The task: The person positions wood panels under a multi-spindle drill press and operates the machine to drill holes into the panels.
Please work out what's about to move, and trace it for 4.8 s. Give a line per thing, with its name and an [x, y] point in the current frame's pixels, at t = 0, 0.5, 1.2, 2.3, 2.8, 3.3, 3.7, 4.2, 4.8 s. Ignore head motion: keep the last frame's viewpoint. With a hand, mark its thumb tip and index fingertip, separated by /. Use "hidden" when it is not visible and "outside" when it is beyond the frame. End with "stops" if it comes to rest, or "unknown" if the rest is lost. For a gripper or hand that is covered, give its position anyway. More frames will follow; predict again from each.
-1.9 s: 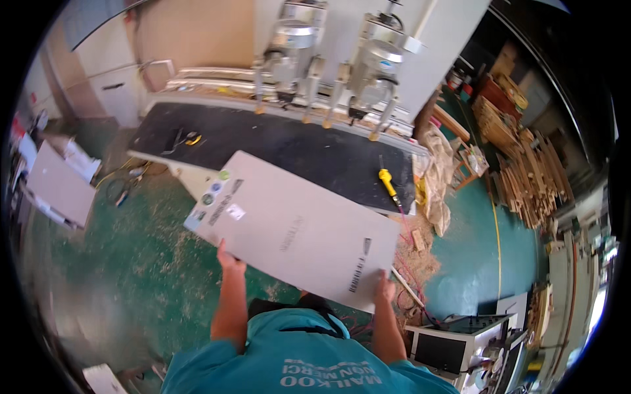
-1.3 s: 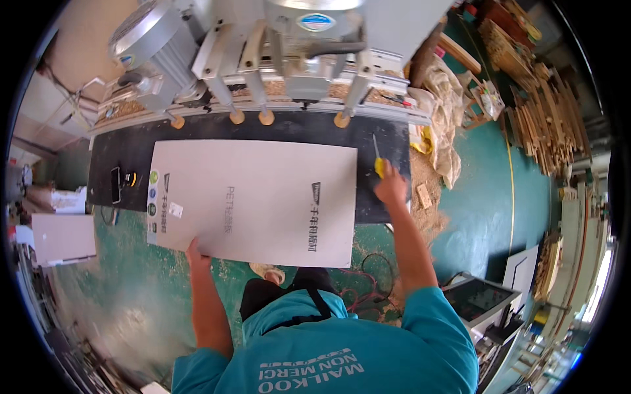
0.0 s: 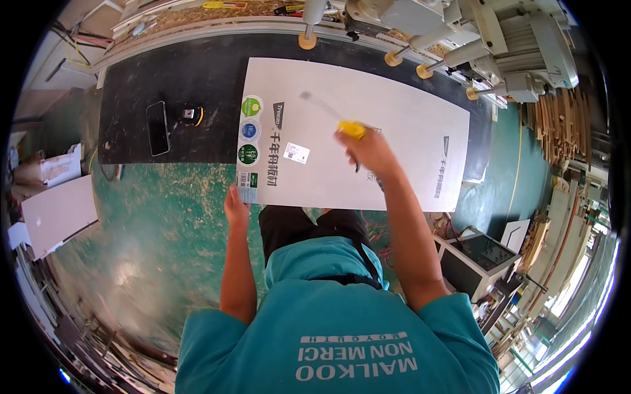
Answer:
yellow air blow gun with pink hose: [350, 129] [425, 244] [466, 267] [257, 203] [284, 185] [321, 181] [289, 182] [160, 202] [174, 232]
small metal scraper blade: hidden hidden hidden hidden [454, 126] [461, 114] [435, 100] hidden hidden
left hand: [231, 186]/[242, 190] [261, 171]/[248, 154] [436, 270]/[450, 242] [267, 193]/[254, 189] [278, 190]/[263, 189] [315, 190]/[296, 188] [286, 196]/[272, 193] [179, 207]/[173, 207] [193, 235]/[189, 235]
right hand: [339, 135]/[344, 139] [403, 239]/[401, 237] [442, 250]/[450, 242] unknown

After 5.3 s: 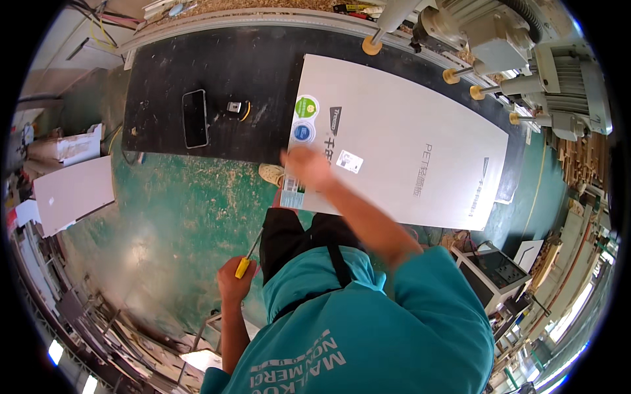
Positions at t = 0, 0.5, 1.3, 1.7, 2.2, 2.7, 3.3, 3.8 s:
yellow air blow gun with pink hose: [243, 267] [230, 287] [283, 233] [355, 262] [392, 252] [395, 249] [381, 250] [383, 247]
small metal scraper blade: hidden hidden hidden [510, 128] [503, 139] [494, 152] [482, 222] [478, 222]
left hand: [253, 263]/[246, 261] [240, 282]/[236, 283] [295, 236]/[291, 237] [366, 264]/[360, 263] [402, 254]/[392, 258] [405, 252]/[394, 257] [390, 257]/[374, 257] [393, 254]/[374, 251]
right hand: [287, 162]/[288, 159] [313, 146]/[313, 145] [388, 175]/[388, 167] [506, 131]/[504, 130] [500, 136]/[499, 135] [496, 158]/[495, 154] [481, 230]/[481, 225] [478, 230]/[477, 229]

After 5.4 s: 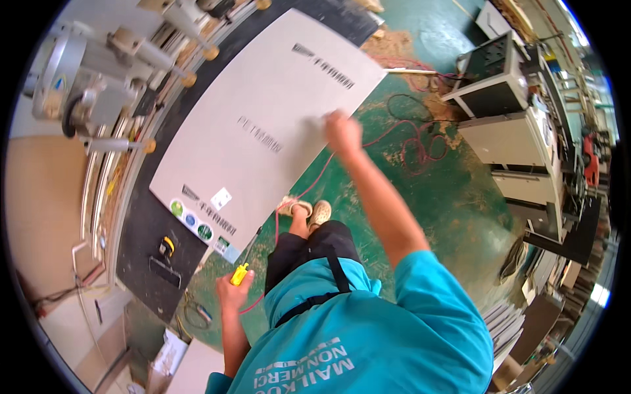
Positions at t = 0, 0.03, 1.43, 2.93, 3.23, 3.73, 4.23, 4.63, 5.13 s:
pale laminated wood panel: [261, 130] [261, 130] [261, 130] [261, 130] [261, 130] [261, 130] [268, 118] [263, 97] [224, 64]
yellow air blow gun with pink hose: [240, 274] [240, 279] [218, 325] [207, 167] [347, 199] [421, 78] [441, 94] [469, 85] [421, 89]
small metal scraper blade: [319, 119] [330, 110] [249, 251] hidden hidden hidden hidden hidden hidden
left hand: [252, 272]/[244, 277] [253, 277]/[244, 282] [224, 327]/[224, 332] [215, 223]/[221, 188] [179, 178]/[162, 174] [233, 257]/[235, 268] [302, 162]/[296, 139] [235, 157]/[235, 117] [156, 97]/[132, 104]
right hand: [327, 127]/[327, 126] [339, 115]/[339, 113] [257, 254]/[258, 252] [207, 189]/[212, 173] [352, 198]/[348, 193] [420, 93]/[426, 87] [447, 102]/[448, 97] [476, 98]/[464, 84] [431, 97]/[419, 92]

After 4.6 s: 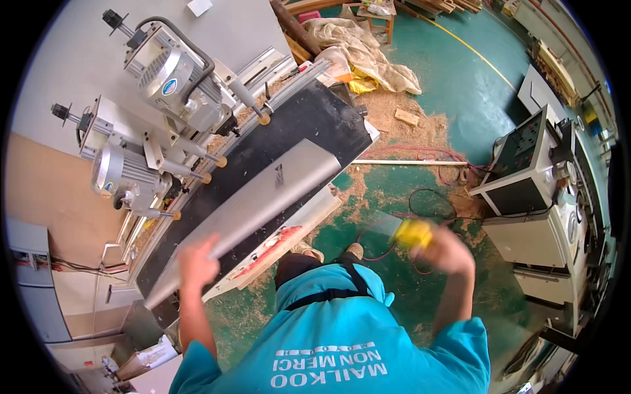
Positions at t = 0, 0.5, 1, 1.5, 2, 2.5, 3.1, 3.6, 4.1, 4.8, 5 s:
pale laminated wood panel: [251, 209] [224, 180] [214, 182] [248, 212] [276, 216] [269, 221] stops
yellow air blow gun with pink hose: [412, 233] [368, 229] [336, 235] [348, 221] [371, 219] [374, 218] [270, 256] [189, 301] [227, 293] [209, 275] [210, 260]
small metal scraper blade: hidden hidden hidden hidden hidden hidden hidden hidden hidden [298, 125] [344, 164]
left hand: [211, 257]/[214, 233] [168, 210]/[156, 207] [174, 189]/[159, 197] [189, 195]/[180, 209] [227, 189]/[222, 197] [240, 241]/[228, 235] [237, 297]/[236, 295] [194, 295]/[194, 292] [232, 294]/[230, 295] [218, 274]/[218, 277] [218, 262]/[219, 266]
right hand: [412, 250]/[408, 231] [374, 239]/[367, 231] [336, 244]/[340, 246] [341, 213]/[335, 209] [361, 213]/[359, 216] [368, 229]/[371, 233] [271, 266]/[285, 261] [126, 230]/[117, 214] [183, 184]/[182, 180] [302, 130]/[302, 132] [343, 169]/[344, 169]

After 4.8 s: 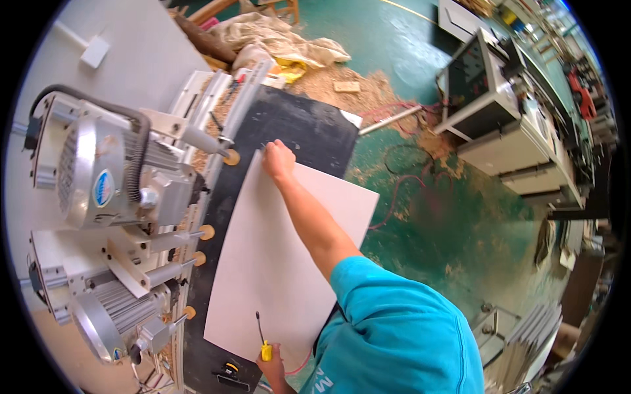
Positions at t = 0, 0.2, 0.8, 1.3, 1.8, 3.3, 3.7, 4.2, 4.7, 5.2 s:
yellow air blow gun with pink hose: [266, 352] [258, 339] [268, 350] [300, 387] outside [327, 389] outside outside outside [327, 382]
small metal scraper blade: [263, 148] [334, 167] [278, 167] [230, 240] [205, 321] [357, 212] [325, 279] [289, 341] [296, 344] [388, 161]
left hand: [275, 345]/[275, 347] [268, 335]/[269, 337] [276, 345]/[276, 348] [299, 381]/[304, 384] outside [332, 386]/[330, 388] outside outside outside [333, 378]/[330, 382]
right hand: [270, 152]/[270, 153] [337, 173]/[337, 172] [287, 169]/[290, 169] [233, 245]/[228, 239] [205, 319]/[205, 318] [365, 215]/[360, 212] [293, 359]/[291, 358] [295, 345]/[291, 342] [302, 343]/[299, 341] [396, 166]/[392, 162]

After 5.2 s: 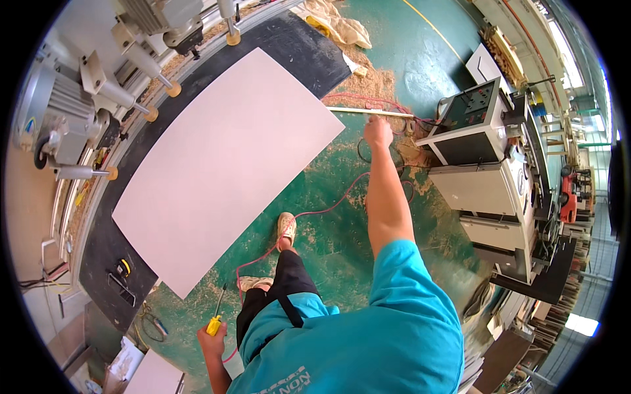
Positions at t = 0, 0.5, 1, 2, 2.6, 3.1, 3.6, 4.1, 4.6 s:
pale laminated wood panel: [219, 165] [219, 165] [219, 165] [219, 165] [219, 165] [219, 165] [219, 165] [213, 157] [192, 159]
yellow air blow gun with pink hose: [214, 325] [197, 334] [176, 366] [167, 318] [186, 275] [161, 208] [391, 131] [335, 112] [338, 102]
small metal scraper blade: [367, 118] [318, 150] [301, 170] [261, 220] hidden hidden hidden hidden hidden
left hand: [222, 323]/[218, 327] [204, 334]/[200, 335] [181, 363]/[183, 366] [172, 318]/[180, 322] [192, 278]/[190, 270] [170, 253]/[167, 210] [183, 301]/[187, 308] [185, 272]/[190, 264] [173, 256]/[179, 254]
right hand: [372, 125]/[370, 122] [325, 157]/[324, 148] [177, 320]/[175, 318] [268, 232]/[270, 223] unknown

